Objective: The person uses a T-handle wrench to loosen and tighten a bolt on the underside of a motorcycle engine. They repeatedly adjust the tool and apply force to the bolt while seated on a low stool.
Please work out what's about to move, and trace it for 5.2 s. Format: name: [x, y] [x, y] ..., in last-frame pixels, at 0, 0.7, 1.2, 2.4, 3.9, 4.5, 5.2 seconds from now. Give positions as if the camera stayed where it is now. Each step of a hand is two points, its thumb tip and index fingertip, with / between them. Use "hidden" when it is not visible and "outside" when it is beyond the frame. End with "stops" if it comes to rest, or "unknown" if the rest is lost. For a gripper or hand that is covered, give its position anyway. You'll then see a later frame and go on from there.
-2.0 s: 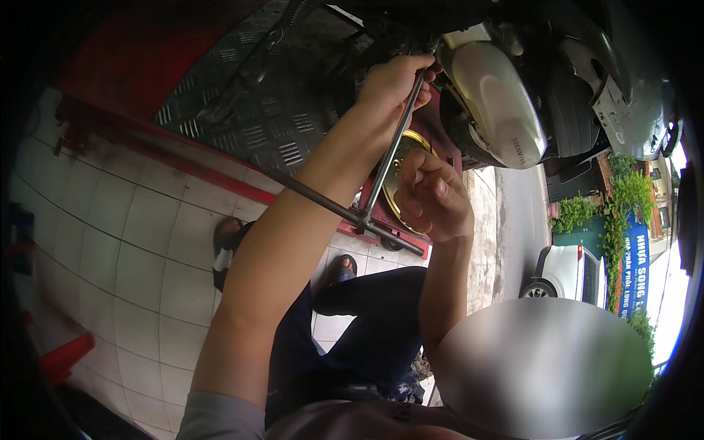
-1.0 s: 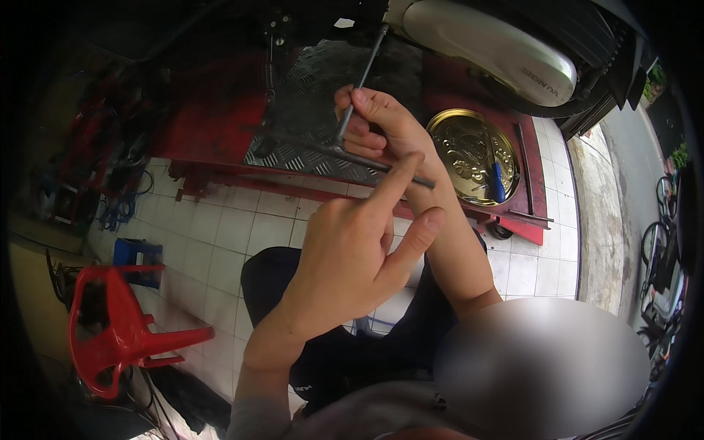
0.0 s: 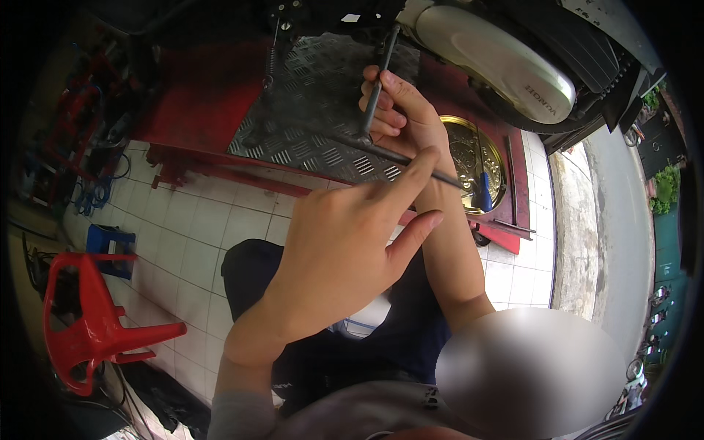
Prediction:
metal T-handle socket wrench: [376, 93] [380, 97] [372, 102] [392, 97] [380, 94] [405, 179] [528, 208]
left hand: [424, 212]/[416, 151] [412, 230]/[386, 149] [408, 196]/[371, 136] [419, 235]/[375, 155] [364, 158]/[399, 121] [360, 108]/[427, 142] [468, 191]/[467, 181]
right hand: [390, 72]/[369, 77] [394, 70]/[375, 71] [393, 70]/[375, 71] [407, 69]/[387, 66] [394, 67]/[381, 69] [382, 134]/[376, 152] [521, 184]/[520, 209]

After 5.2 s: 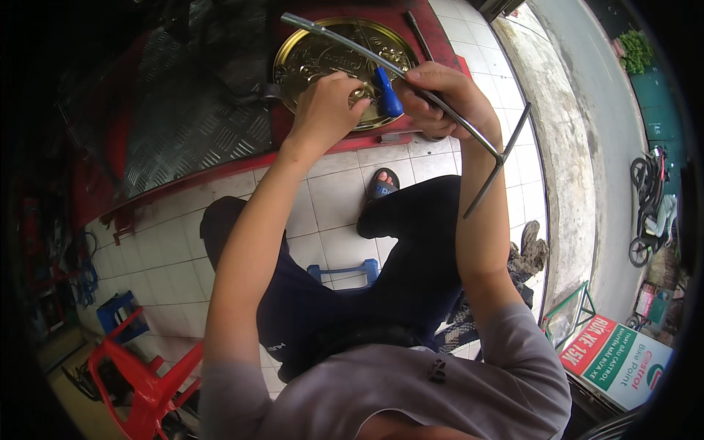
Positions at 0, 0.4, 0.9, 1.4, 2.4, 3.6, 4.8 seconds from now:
metal T-handle socket wrench: [438, 101] [438, 88] [407, 95] [334, 113] [254, 76] [88, 75] [60, 118]
small metal bolt: hidden [320, 58] [288, 55] [203, 52] outside hidden hidden
left hand: [364, 101]/[360, 88] [328, 59]/[327, 55] [287, 59]/[298, 49] [210, 60]/[207, 50] outside [89, 249]/[70, 194] [182, 271]/[105, 198]
right hand: [411, 70]/[425, 107] [440, 88]/[403, 65] [421, 98]/[377, 76] [312, 106]/[277, 77] [231, 73]/[212, 9] outside/[116, 3] [67, 92]/[61, 110]

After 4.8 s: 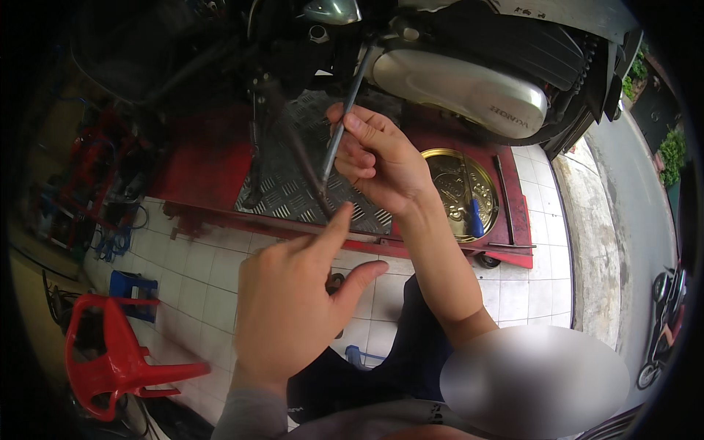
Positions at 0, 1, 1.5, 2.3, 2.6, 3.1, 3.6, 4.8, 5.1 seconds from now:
metal T-handle socket wrench: [341, 126] [350, 122] [353, 124] [346, 120] [352, 127] [351, 128] [358, 131] [332, 124] [339, 111]
left hand: [371, 271]/[342, 199] [375, 285]/[342, 195] [379, 267]/[322, 172] [391, 267]/[340, 170] [385, 266]/[331, 168] [377, 279]/[346, 201] [374, 237]/[346, 221] [374, 240]/[357, 184] [385, 244]/[345, 156]
right hand: [352, 115]/[333, 119] [365, 102]/[345, 102] [371, 99]/[350, 96] [366, 97]/[345, 96] [371, 94]/[349, 93] [371, 93]/[350, 92] [379, 93]/[361, 99] [349, 106]/[331, 114] [358, 98]/[337, 99]

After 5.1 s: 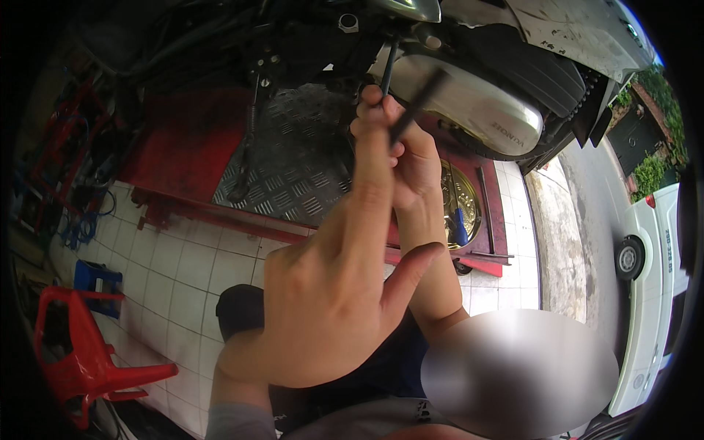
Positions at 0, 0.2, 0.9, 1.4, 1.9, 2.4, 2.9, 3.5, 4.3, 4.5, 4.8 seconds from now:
metal T-handle socket wrench: [383, 108] [381, 126] [376, 126] [376, 119] [419, 145] [510, 229] [546, 244] [536, 243] [513, 219] [512, 219] [508, 215]
left hand: [418, 251]/[396, 157] [394, 274]/[380, 190] [396, 222]/[361, 186] [383, 169]/[332, 118] [417, 265]/[397, 198] [409, 199]/[404, 185] [432, 236]/[432, 230] [427, 238]/[435, 237] [447, 141]/[446, 131] stops
right hand: [394, 97]/[373, 95] [398, 97]/[378, 94] [397, 93]/[374, 90] [397, 90]/[375, 85] [431, 110]/[416, 122] [510, 197]/[501, 205] [537, 226]/[531, 242] [524, 230]/[521, 248] [521, 234]/[521, 255] [519, 235]/[519, 256] [515, 231]/[515, 252]

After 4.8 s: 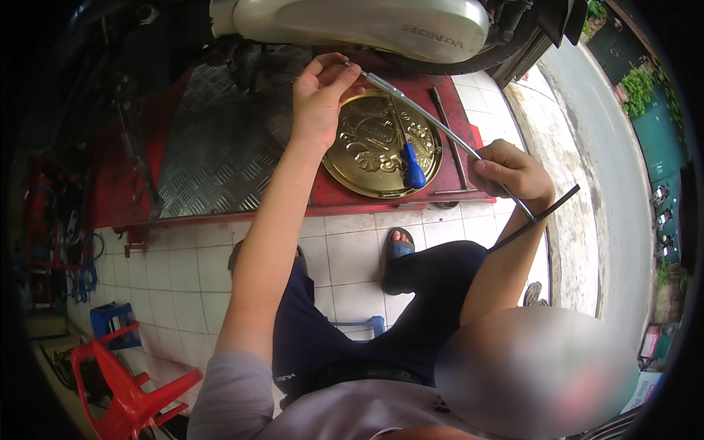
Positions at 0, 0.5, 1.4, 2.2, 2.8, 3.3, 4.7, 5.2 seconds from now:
metal T-handle socket wrench: [462, 144] [435, 146] [459, 184] [441, 156] [463, 164] [463, 162] [454, 156] [445, 155]
small metal bolt: [352, 66] [329, 51] [458, 86] [459, 68] hidden hidden hidden hidden
left hand: [356, 68]/[347, 61] [337, 62]/[336, 55] [451, 104]/[442, 88] [438, 85]/[431, 74] [442, 227]/[435, 201] [472, 222]/[507, 197] [465, 271]/[436, 206] [438, 224]/[432, 188]
right hand: [475, 164]/[483, 191] [432, 151]/[439, 179] [458, 192]/[468, 205] [453, 141]/[448, 158] [454, 132]/[446, 156] [449, 154]/[439, 175] [452, 132]/[440, 146] [442, 127]/[431, 142]

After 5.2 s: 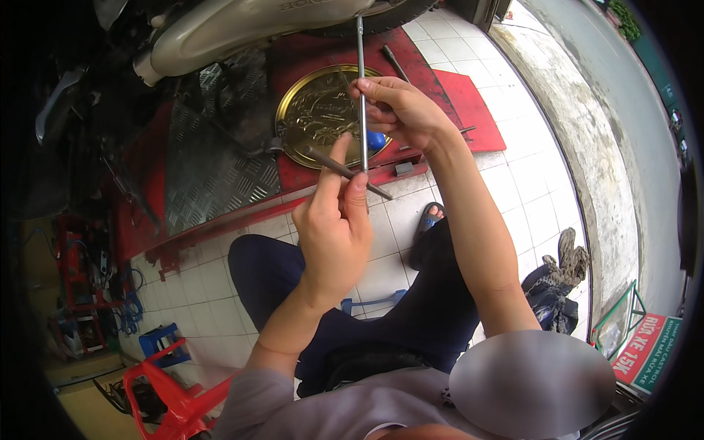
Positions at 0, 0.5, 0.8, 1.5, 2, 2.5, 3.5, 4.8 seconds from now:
metal T-handle socket wrench: [363, 107] [379, 105] [391, 104] [429, 108] [422, 100] [426, 96] [421, 102] [418, 98]
left hand: [368, 179]/[351, 143] [355, 150]/[355, 129] [368, 79]/[390, 83] [413, 75]/[423, 79] [407, 68]/[420, 77] [400, 64]/[413, 63] [424, 94]/[437, 99] [423, 99]/[437, 103]
right hand: [361, 80]/[355, 99] [371, 98]/[378, 125] [390, 91]/[394, 117] [518, 174]/[505, 123] [476, 190]/[480, 129] [466, 199]/[460, 145] [425, 211]/[416, 182] [452, 168]/[450, 162]

